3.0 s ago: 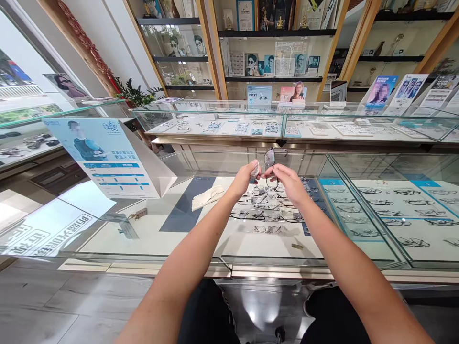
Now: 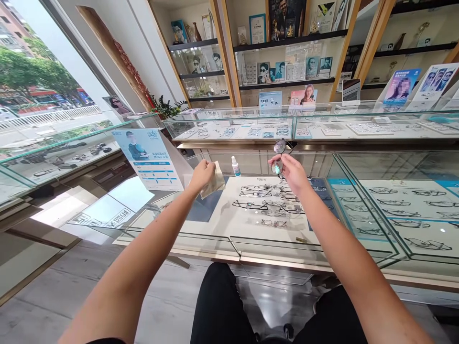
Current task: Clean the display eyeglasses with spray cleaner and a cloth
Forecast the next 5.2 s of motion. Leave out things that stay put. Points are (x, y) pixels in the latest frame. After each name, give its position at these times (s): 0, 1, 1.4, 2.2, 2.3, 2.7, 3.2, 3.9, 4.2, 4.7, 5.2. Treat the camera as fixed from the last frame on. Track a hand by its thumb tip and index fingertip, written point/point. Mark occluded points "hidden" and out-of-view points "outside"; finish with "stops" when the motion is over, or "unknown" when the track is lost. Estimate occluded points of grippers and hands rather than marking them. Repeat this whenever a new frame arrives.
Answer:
thin dark-framed eyeglasses: (279, 158) (289, 152) (290, 152) (279, 158) (279, 158) (278, 158) (276, 158) (275, 158) (275, 158) stops
beige cleaning cloth: (214, 180) (272, 168) (272, 166) (263, 170) (263, 170) (262, 172) (265, 175) (265, 170) (267, 171) (266, 170) (262, 168)
left hand: (212, 164)/(212, 169) (274, 157)/(265, 163) (271, 154)/(262, 161) (269, 162)/(261, 165) (270, 168)/(262, 163) (267, 170)/(266, 164) (276, 170)/(267, 167) (277, 169)/(274, 171) (277, 170)/(276, 169) (277, 170)/(271, 171) (273, 168)/(269, 168)
right hand: (279, 155)/(274, 160) (288, 149)/(282, 155) (289, 149)/(283, 155) (279, 156)/(275, 162) (279, 156)/(275, 162) (278, 157)/(274, 163) (275, 158)/(272, 165) (275, 158)/(271, 164) (275, 159)/(271, 165) (274, 159)/(271, 165) (275, 167)/(274, 159)

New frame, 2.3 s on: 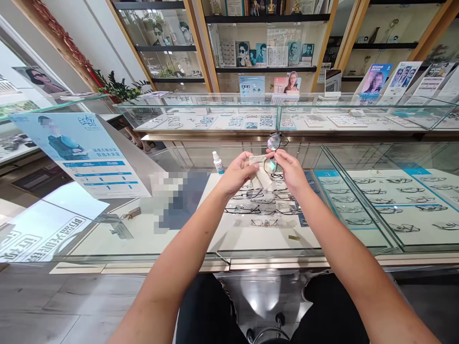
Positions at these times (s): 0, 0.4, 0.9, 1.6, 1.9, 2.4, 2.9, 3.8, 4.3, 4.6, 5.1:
thin dark-framed eyeglasses: (273, 155) (272, 155) (269, 154) (269, 154) (268, 154) (268, 154) (263, 152) (256, 150) (256, 148) (264, 152) (267, 159)
beige cleaning cloth: (262, 175) (260, 176) (264, 180) (262, 173) (264, 173) (264, 173) (260, 171) (258, 167) (266, 167) (267, 171) (269, 177)
left hand: (263, 166)/(252, 160) (259, 169)/(257, 161) (271, 169)/(258, 165) (272, 168)/(266, 169) (272, 169)/(268, 167) (272, 170)/(263, 169) (268, 167)/(260, 167) (262, 163)/(257, 163) (262, 162)/(257, 161) (267, 166)/(261, 165) (274, 177)/(269, 172)
right hand: (273, 152)/(267, 159) (272, 153)/(266, 160) (269, 155)/(264, 162) (270, 155)/(264, 161) (269, 156)/(264, 162) (268, 156)/(263, 163) (268, 166)/(266, 156) (266, 165)/(268, 164) (273, 158)/(275, 166) (275, 152)/(269, 158) (268, 160)/(267, 161)

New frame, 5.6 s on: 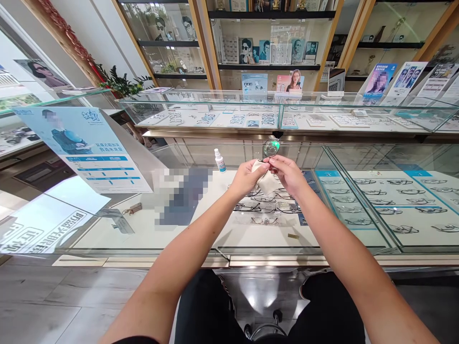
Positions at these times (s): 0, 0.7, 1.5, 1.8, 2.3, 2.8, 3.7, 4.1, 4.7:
thin dark-framed eyeglasses: (269, 158) (274, 153) (263, 165) stops
beige cleaning cloth: (265, 176) (263, 171) (259, 162) (257, 162) (258, 162) (258, 162) (257, 161) (257, 163) (256, 166)
left hand: (274, 164)/(265, 172) (261, 157)/(264, 169) (255, 151)/(265, 161) (260, 155)/(265, 162) (262, 159)/(268, 159) (262, 159)/(267, 158) (268, 160)/(260, 163) (260, 158)/(265, 163) (265, 158)/(258, 164)
right hand: (267, 160)/(265, 162) (276, 153)/(276, 155) (264, 163)/(263, 169) (264, 165)/(262, 169) (264, 164)/(264, 170) (264, 164)/(263, 169) (259, 169)/(261, 174) (265, 167)/(266, 171) (258, 171)/(259, 176)

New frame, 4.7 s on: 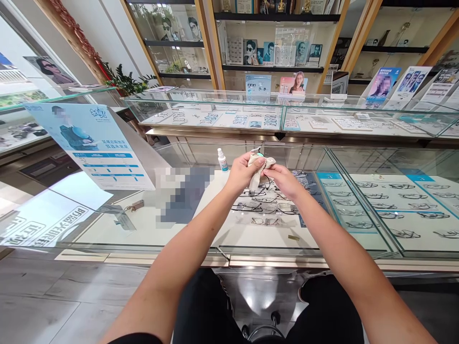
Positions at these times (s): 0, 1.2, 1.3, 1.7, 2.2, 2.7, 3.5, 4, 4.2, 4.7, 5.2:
thin dark-framed eyeglasses: (263, 165) (263, 167) (263, 167) (262, 169) (264, 168) (262, 169) (280, 152) (275, 153) (269, 155) (270, 154) (264, 149)
beige cleaning cloth: (259, 166) (258, 165) (259, 165) (257, 167) (259, 166) (256, 164) (238, 164) (245, 164) (250, 164) (246, 165) (235, 162)
left hand: (268, 158)/(260, 165) (270, 166)/(262, 161) (270, 165)/(264, 160) (271, 160)/(263, 164) (260, 154)/(264, 161) (264, 152)/(259, 166) (244, 141)/(234, 160) (270, 167)/(257, 138) (271, 168)/(260, 141) (268, 164)/(256, 145) (258, 154)/(241, 141)
right hand: (260, 171)/(261, 176) (263, 170)/(264, 173) (264, 169)/(264, 172) (262, 171)/(263, 174) (265, 167)/(266, 172) (259, 172)/(261, 176) (286, 149)/(286, 155) (280, 153)/(281, 163) (276, 157)/(278, 166) (286, 156)/(284, 151) (274, 158)/(284, 143)

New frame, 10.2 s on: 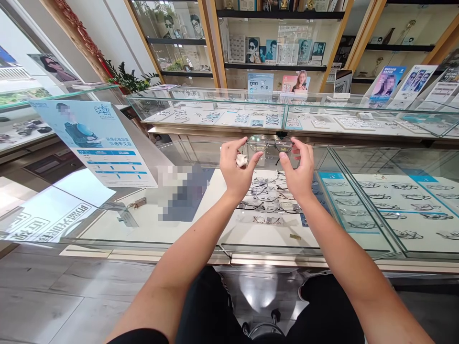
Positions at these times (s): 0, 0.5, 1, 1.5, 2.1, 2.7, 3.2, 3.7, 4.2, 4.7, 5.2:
thin dark-framed eyeglasses: (270, 143) (270, 143) (272, 143) (271, 144) (269, 145) (268, 145) (269, 145) (272, 147) (270, 148) (265, 148) (263, 150)
left hand: (262, 152)/(248, 140) (261, 152)/(247, 139) (262, 154)/(247, 137) (263, 154)/(244, 137) (261, 154)/(242, 136) (263, 155)/(246, 138) (264, 154)/(250, 138) (252, 147)/(252, 137) (246, 149)/(253, 140) (258, 154)/(253, 139) (263, 153)/(250, 137)
right hand: (282, 154)/(288, 139) (281, 154)/(290, 137) (283, 155)/(295, 135) (282, 157)/(294, 136) (289, 156)/(298, 132) (295, 145)/(284, 141) (296, 143)/(285, 143) (295, 143)/(286, 141) (295, 144)/(286, 141) (293, 146)/(286, 139) (288, 149)/(283, 142)

